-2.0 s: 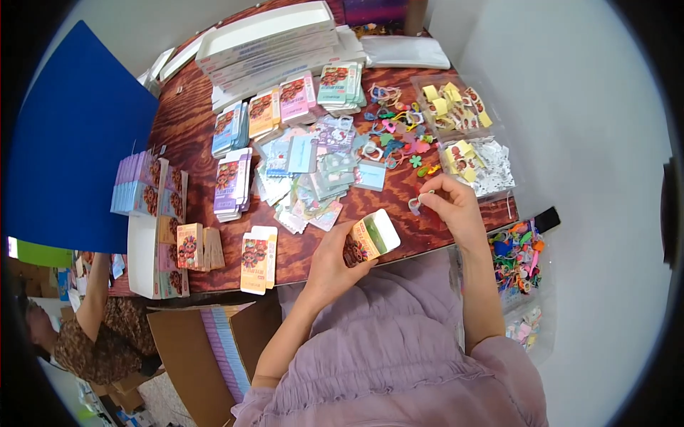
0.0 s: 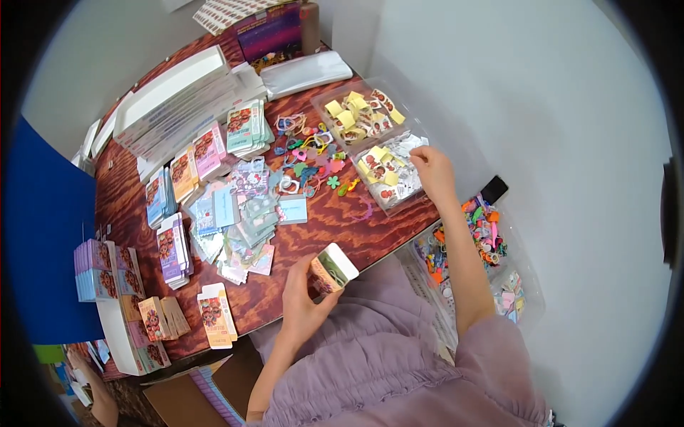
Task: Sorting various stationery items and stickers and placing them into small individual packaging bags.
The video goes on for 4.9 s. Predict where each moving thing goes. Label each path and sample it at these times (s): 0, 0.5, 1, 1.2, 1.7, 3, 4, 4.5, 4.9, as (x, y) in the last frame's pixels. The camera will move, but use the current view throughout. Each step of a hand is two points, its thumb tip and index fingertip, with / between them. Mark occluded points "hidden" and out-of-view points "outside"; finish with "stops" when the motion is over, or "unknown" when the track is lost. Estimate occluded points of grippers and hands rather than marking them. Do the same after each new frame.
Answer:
small orange printed box: (329, 271) (362, 232) (352, 234) (350, 235) (354, 236) (341, 232) (325, 245) (323, 245) (319, 245)
cartoon sticker with white label: hidden hidden hidden hidden (385, 167) (363, 215) (341, 235) (338, 230) (329, 229)
left hand: (337, 290)/(312, 258) (362, 253)/(346, 217) (356, 255)/(337, 221) (354, 257)/(334, 222) (357, 259)/(338, 221) (341, 252)/(319, 219) (334, 260)/(306, 231) (333, 261)/(304, 232) (330, 260)/(299, 232)
right hand: (405, 163)/(406, 159) (407, 163)/(410, 161) (416, 158)/(419, 157) (419, 157)/(422, 155) (377, 159)/(380, 159) (360, 209)/(365, 211) (335, 232)/(338, 224) (335, 231)/(335, 225) (329, 218)/(331, 219)

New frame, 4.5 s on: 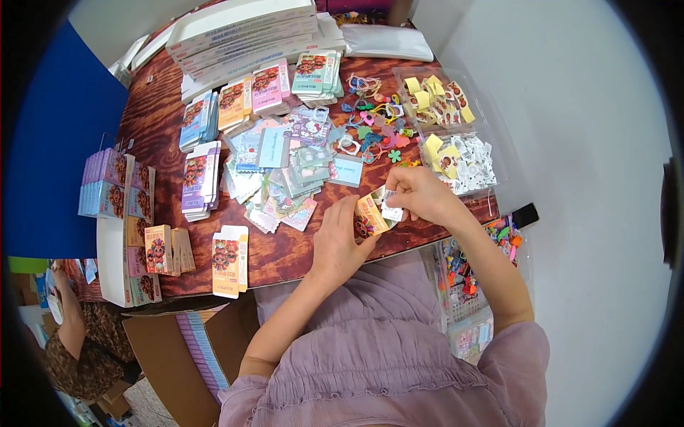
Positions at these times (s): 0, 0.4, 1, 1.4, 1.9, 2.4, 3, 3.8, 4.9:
small orange printed box: (370, 216) (366, 214) (362, 219) (371, 223) (358, 261) (346, 270) (321, 285) (150, 248) (151, 252)
small orange printed box: (230, 260) (230, 260) (230, 260) (230, 260) (230, 260) (230, 260) (230, 260) (227, 264) (324, 251)
left hand: (374, 234)/(356, 196) (371, 232)/(351, 194) (380, 236)/(351, 193) (377, 244)/(350, 204) (350, 270)/(337, 232) (336, 279)/(319, 241) (319, 282)/(317, 255) (173, 268)/(154, 252) (312, 258)/(303, 231)
right hand: (388, 205)/(389, 199) (389, 190)/(389, 191) (460, 173)/(461, 162) (375, 244)/(381, 228) (377, 238)/(373, 231) (354, 246)/(354, 243) (340, 265)/(329, 257) (238, 249)/(226, 235) (337, 227)/(336, 219)

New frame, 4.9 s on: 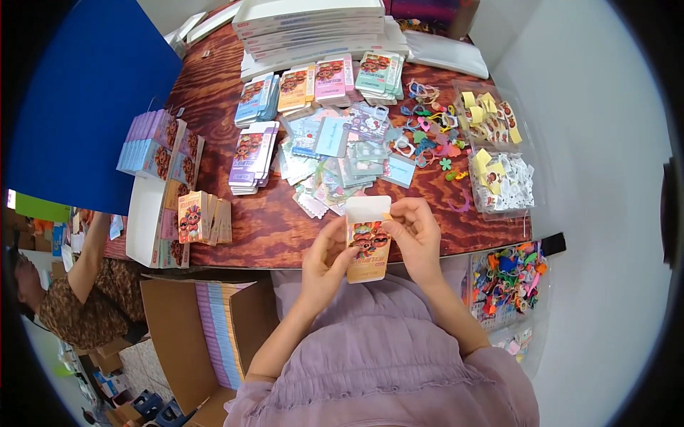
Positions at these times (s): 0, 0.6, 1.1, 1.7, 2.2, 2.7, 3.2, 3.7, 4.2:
small orange printed box: (368, 243) (365, 260) (364, 265) (336, 236) (332, 227) (332, 227) (336, 228) (364, 231) (363, 239)
purple plastic charm clip: (461, 204) (461, 204) (461, 204) (461, 204) (461, 204) (461, 204) (461, 204) (412, 213) hidden
green illustrated card: (369, 158) (369, 158) (369, 158) (369, 158) (365, 157) (361, 203) (342, 219) (372, 227) hidden
left hand: (354, 248)/(350, 221) (355, 264)/(344, 228) (354, 268)/(344, 225) (351, 253)/(321, 205) (349, 255)/(325, 219) (341, 241)/(316, 208) (339, 245)/(318, 207) (361, 250)/(350, 209) (369, 264)/(365, 217)
right hand: (385, 222)/(385, 214) (377, 245)/(375, 237) (379, 244)/(375, 238) (365, 219)/(361, 217) (391, 165)/(384, 156) (391, 203)/(391, 204) (392, 221)/(390, 212) (423, 232)/(422, 225) (388, 258)/(381, 243)

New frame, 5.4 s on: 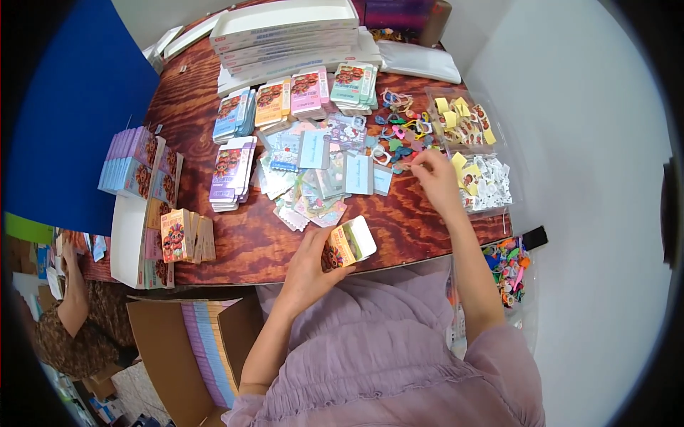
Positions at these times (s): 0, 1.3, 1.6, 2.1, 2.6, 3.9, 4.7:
small orange printed box: (346, 244) (363, 238) (414, 230) (423, 231) (435, 230) (429, 223) (403, 218)
cartoon sticker with white label: hidden hidden hidden (479, 180) (478, 193) (502, 180) (425, 206)
left hand: (350, 268)/(334, 228) (371, 261)/(358, 219) (411, 256)/(407, 213) (420, 256)/(417, 214) (428, 253)/(426, 211) (426, 247)/(420, 204) (409, 239)/(392, 201)
right hand: (412, 168)/(415, 167) (386, 236)/(385, 224) (480, 191)/(481, 189) (484, 176)/(478, 174) (476, 199)/(476, 187) (494, 178)/(493, 177) (423, 220)/(426, 200)

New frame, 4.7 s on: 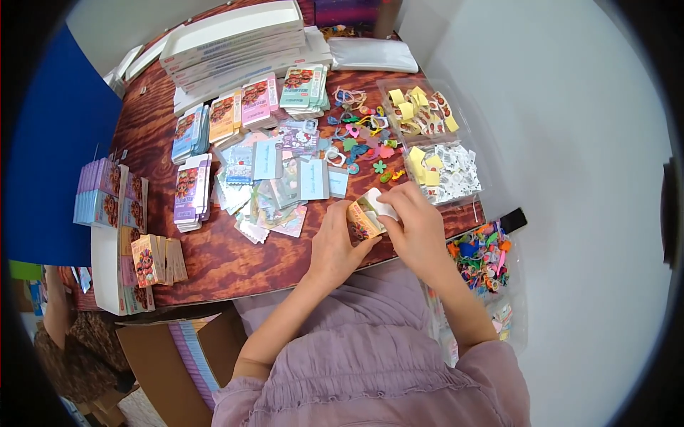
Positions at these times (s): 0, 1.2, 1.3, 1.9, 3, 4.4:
small orange printed box: (364, 219) (324, 262) (324, 263) (320, 276) (163, 253) (110, 244)
stack of orange boxes: (170, 260) (170, 260) (170, 260) (170, 260) (175, 264) (93, 238)
left hand: (373, 239)/(351, 203) (312, 271)/(294, 229) (312, 272)/(293, 228) (311, 274)/(305, 247) (156, 251)/(167, 246) (126, 245)/(83, 245)
right hand: (383, 220)/(383, 199) (326, 238)/(328, 236) (326, 238)/(328, 237) (332, 257)/(324, 250) (177, 226)/(190, 235) (115, 246)/(111, 226)

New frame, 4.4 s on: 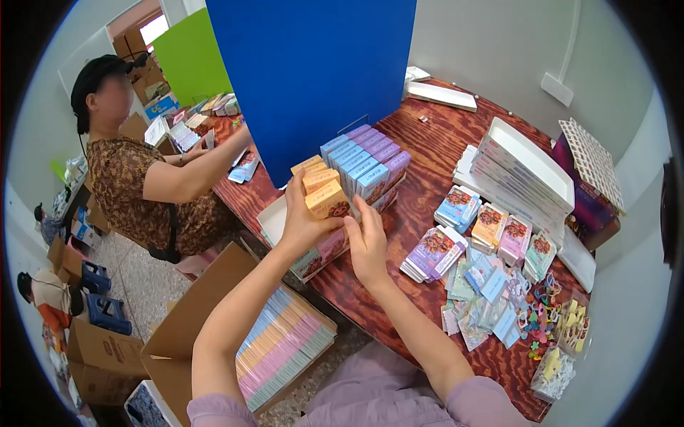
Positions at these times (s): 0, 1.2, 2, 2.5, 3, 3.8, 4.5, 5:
small orange printed box: (328, 202) (341, 201) (348, 202) (357, 203) stops
stack of orange boxes: (317, 178) (320, 174) (326, 175) (325, 178) (362, 181) stops
bunch of flat pink boxes: (514, 237) (514, 237) (514, 237) (514, 237) (514, 237) (512, 227) (515, 221) (513, 227)
left hand: (341, 221)/(302, 169) (281, 150)/(275, 155) (294, 169)/(307, 161) (320, 161)/(298, 143) (435, 177)/(426, 158) (508, 239)/(504, 196) (514, 232)/(503, 198) (508, 246)/(508, 214)
right hand: (347, 218)/(354, 198) (351, 264)/(349, 255) (365, 287)/(363, 281) (375, 302)/(372, 298) (417, 342)/(415, 336) (425, 354)/(424, 348) (467, 323)/(464, 319) (478, 302)/(475, 298)

